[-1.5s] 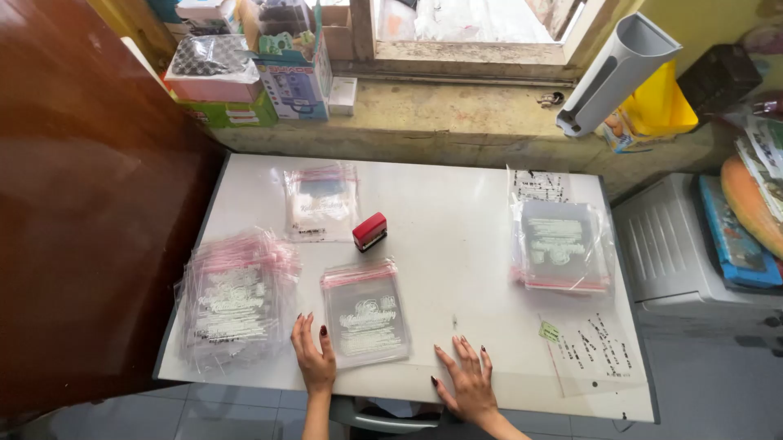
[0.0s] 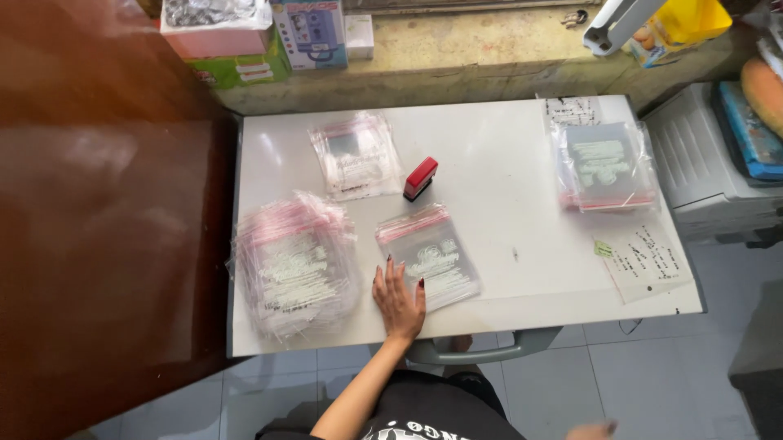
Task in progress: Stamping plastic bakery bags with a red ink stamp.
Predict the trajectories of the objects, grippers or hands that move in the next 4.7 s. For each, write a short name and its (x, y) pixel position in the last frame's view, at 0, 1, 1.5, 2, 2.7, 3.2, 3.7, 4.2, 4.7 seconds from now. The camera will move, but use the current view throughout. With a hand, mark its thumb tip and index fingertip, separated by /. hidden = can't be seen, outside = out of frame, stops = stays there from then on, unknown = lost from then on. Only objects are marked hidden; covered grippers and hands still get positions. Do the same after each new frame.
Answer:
red self-inking stamp: (421, 178) (462, 245) (448, 280) (538, 301) (509, 302) (430, 290) (504, 298) (540, 313) (537, 305)
clear printed bakery bag: (429, 258) (429, 258) (429, 258) (465, 243) (496, 232) stops
clear printed bakery bag: hidden hidden hidden hidden (422, 253) (422, 253) (422, 253) (415, 266) (405, 267)
left hand: (421, 285)/(401, 264) (417, 266)/(423, 244) (425, 255)/(422, 239) (449, 244)/(448, 233) (452, 221)/(453, 202) (411, 254)/(410, 231) (409, 245)/(405, 243) (392, 243)/(392, 229) (379, 252)/(361, 224)
right hand: (622, 397)/(656, 407) (452, 251)/(473, 230) (428, 290)/(444, 268) (525, 301)/(555, 296) (498, 306)/(527, 293) (412, 298)/(427, 275) (490, 304)/(517, 290) (527, 315)/(558, 307) (526, 311)/(553, 299)

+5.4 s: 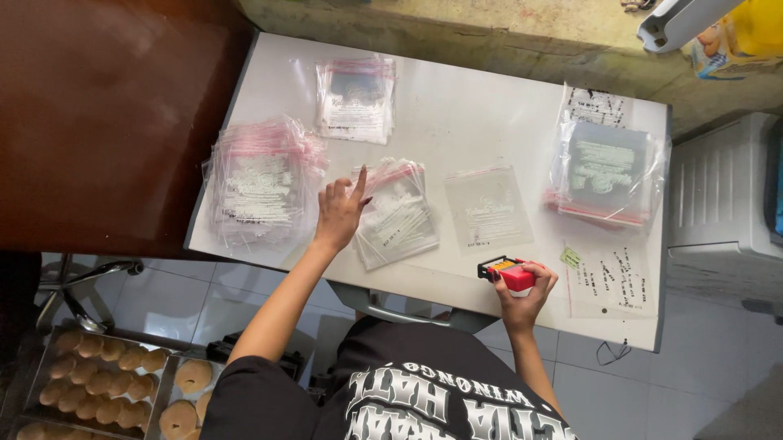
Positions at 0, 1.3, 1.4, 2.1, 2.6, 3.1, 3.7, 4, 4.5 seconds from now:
red self-inking stamp: (508, 274) (563, 284) (559, 283) (415, 233) (506, 251) (550, 259) (444, 199) (557, 235) (599, 295)
clear printed bakery bag: (394, 214) (494, 188) (503, 182) (503, 182) (503, 182) (503, 182) (503, 182) (503, 182) hidden
clear printed bakery bag: hidden (402, 207) (402, 207) (402, 207) (414, 205) (433, 204) (438, 238) (466, 209) (508, 187)
left hand: (366, 201)/(364, 170) (471, 185)/(463, 149) (440, 176)/(435, 149) (384, 195)/(388, 184) (398, 179)/(412, 170) (422, 191)/(439, 187) (393, 238)/(414, 241) (445, 168)/(464, 159) (490, 180)/(505, 173)
right hand: (496, 276)/(525, 267) (553, 286)/(585, 280) (547, 284)/(580, 279) (399, 247)/(412, 225) (488, 249)/(522, 242) (575, 273)/(572, 250) (468, 184)/(440, 182) (600, 235)/(564, 211) (638, 306)/(616, 276)

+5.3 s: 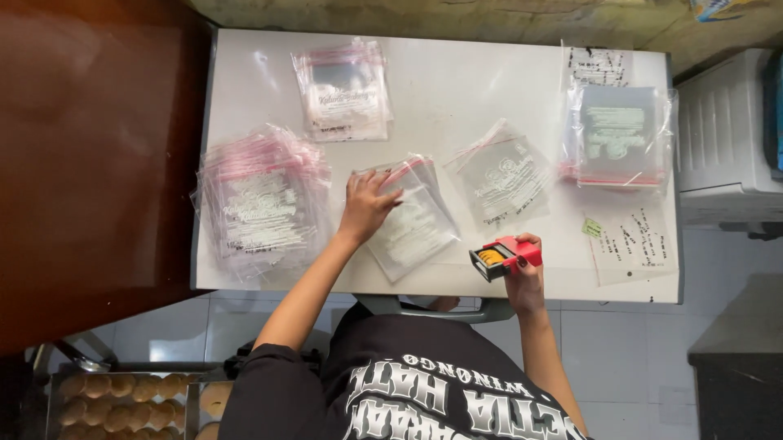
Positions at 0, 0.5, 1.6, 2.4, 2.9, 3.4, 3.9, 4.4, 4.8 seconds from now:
red self-inking stamp: (505, 257) (425, 235) (530, 264) (521, 258) (421, 255) (473, 260) (517, 267) (517, 228) (493, 232)
clear printed bakery bag: (409, 220) (411, 209) (499, 162) (512, 168) stops
clear printed bakery bag: hidden hidden (417, 217) (417, 217) (417, 217) (423, 224) (441, 195) (437, 189) (405, 212)
left hand: (398, 206)/(402, 191) (389, 186)/(387, 161) (461, 139)/(461, 127) (432, 164)/(429, 137) (386, 201)/(384, 186) (400, 199)/(398, 188) (419, 173)/(421, 166) (413, 168)/(420, 169) (387, 190)/(389, 181)
right hand: (521, 260)/(520, 237) (407, 252)/(422, 226) (515, 267)/(546, 262) (505, 266)/(535, 256) (402, 270)/(417, 247) (455, 271)/(483, 256) (498, 274)/(532, 265) (522, 239)/(532, 216) (481, 255)/(498, 219)

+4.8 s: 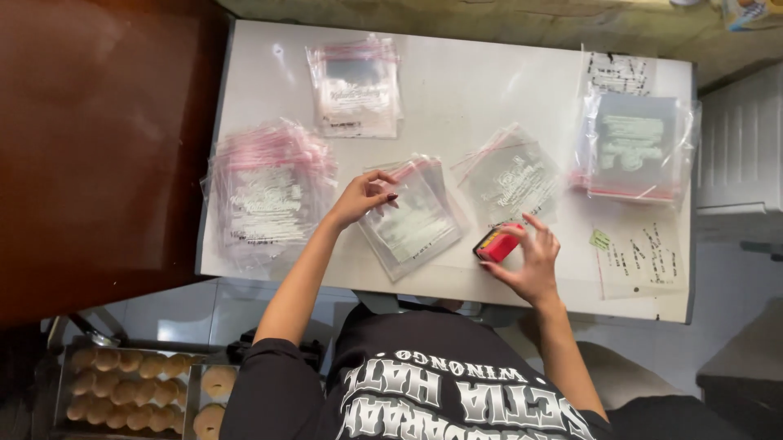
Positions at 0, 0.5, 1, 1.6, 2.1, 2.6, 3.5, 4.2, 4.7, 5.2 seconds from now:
red self-inking stamp: (498, 243) (490, 242) (490, 242) (490, 242) (438, 250) (423, 249) (484, 252) (484, 252) (484, 252) (470, 254)
clear printed bakery bag: (410, 218) (406, 223) (504, 172) (504, 175) (504, 175) (504, 175) (504, 175) hidden hidden hidden
clear printed bakery bag: hidden hidden (399, 219) (399, 219) (399, 219) (399, 219) (425, 223) (505, 170) (498, 171) (498, 171)
left hand: (392, 195)/(394, 185) (390, 196)/(386, 183) (382, 181)/(378, 181) (378, 187)/(380, 183) (377, 183)/(381, 179) (386, 185)/(390, 180) (423, 187)/(435, 181) (391, 199)/(385, 179) (388, 203)/(382, 195) (383, 199)/(373, 187)
right hand: (485, 264)/(503, 229) (439, 205)/(435, 205) (529, 146)/(535, 138) (497, 235)/(514, 196) (429, 263)/(452, 225) (408, 265)/(427, 235) (462, 221)/(467, 196) (521, 164)/(540, 153) (507, 193)/(528, 172) (449, 256)/(465, 211)

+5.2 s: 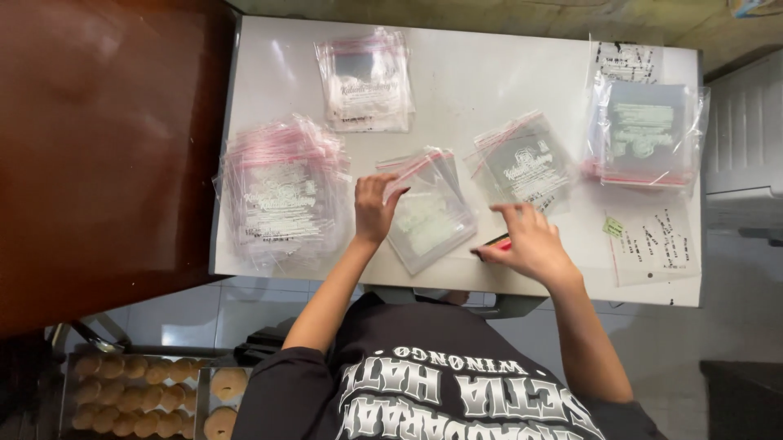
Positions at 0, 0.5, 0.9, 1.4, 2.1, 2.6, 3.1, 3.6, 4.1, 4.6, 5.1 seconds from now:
red self-inking stamp: (495, 247) (451, 242) (436, 239) (505, 258) (510, 261) (439, 247) (423, 237) (428, 238) (516, 245) (540, 249) (560, 261)
clear printed bakery bag: (426, 215) (433, 206) (431, 204) (511, 167) (532, 162) (524, 163) (524, 163) (524, 163) (524, 163) (524, 163) hidden
clear printed bakery bag: hidden hidden hidden (427, 212) (427, 212) (427, 212) (420, 199) (426, 199) (424, 193) (464, 186) (536, 158)
left hand: (404, 190)/(395, 178) (409, 186)/(399, 169) (408, 187)/(399, 171) (469, 157)/(470, 139) (498, 140)/(492, 114) (407, 192)/(404, 171) (403, 183)/(401, 158) (410, 172)/(410, 165) (409, 165)/(412, 156) (453, 144)/(462, 140) (522, 123)/(524, 120)
right hand: (473, 249)/(490, 203) (436, 257)/(449, 235) (422, 250)/(434, 232) (492, 267)/(517, 255) (499, 269)/(522, 257) (425, 261)/(440, 242) (407, 249)/(419, 232) (412, 251)/(424, 232) (505, 249)/(529, 238) (530, 250)/(553, 244) (552, 262)/(575, 259)

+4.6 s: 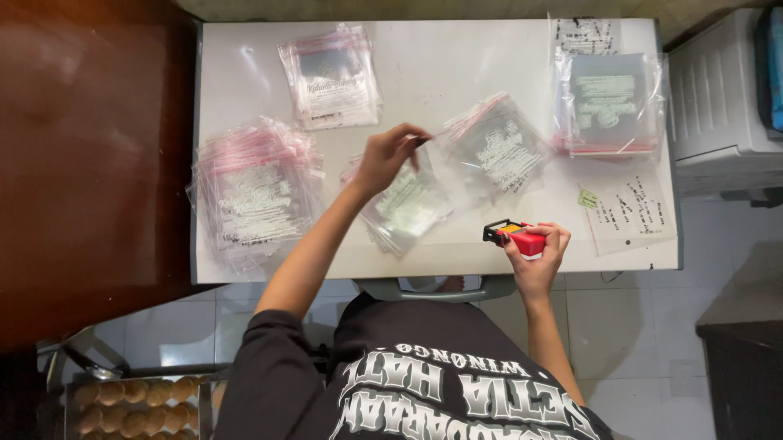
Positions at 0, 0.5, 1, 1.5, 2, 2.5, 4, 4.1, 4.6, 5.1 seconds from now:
red self-inking stamp: (516, 237) (538, 246) (519, 244) (438, 240) (415, 238) (417, 235) (522, 252) (526, 255) (481, 241) (412, 229)
clear printed bakery bag: (434, 183) (506, 146) (501, 155) (501, 155) (501, 155) (501, 155) hidden hidden hidden hidden
clear printed bakery bag: hidden (403, 193) (403, 193) (403, 193) (403, 193) (403, 193) (496, 150) (498, 150) (490, 147) (490, 147)
left hand: (418, 142)/(427, 137) (488, 113)/(489, 110) (427, 127)/(427, 115) (377, 191)/(371, 177) (374, 185)/(364, 168) (374, 183)/(358, 172) (481, 120)/(481, 115) (482, 124)/(484, 114) (387, 149)/(384, 130) (372, 184)/(365, 169)
right hand: (507, 239)/(529, 230) (530, 248)/(552, 242) (512, 248)/(535, 239) (425, 253)/(440, 234) (402, 254)/(411, 234) (405, 252)/(412, 231) (516, 260)/(535, 245) (518, 261)/(537, 247) (471, 251)/(488, 233) (397, 244)/(407, 224)

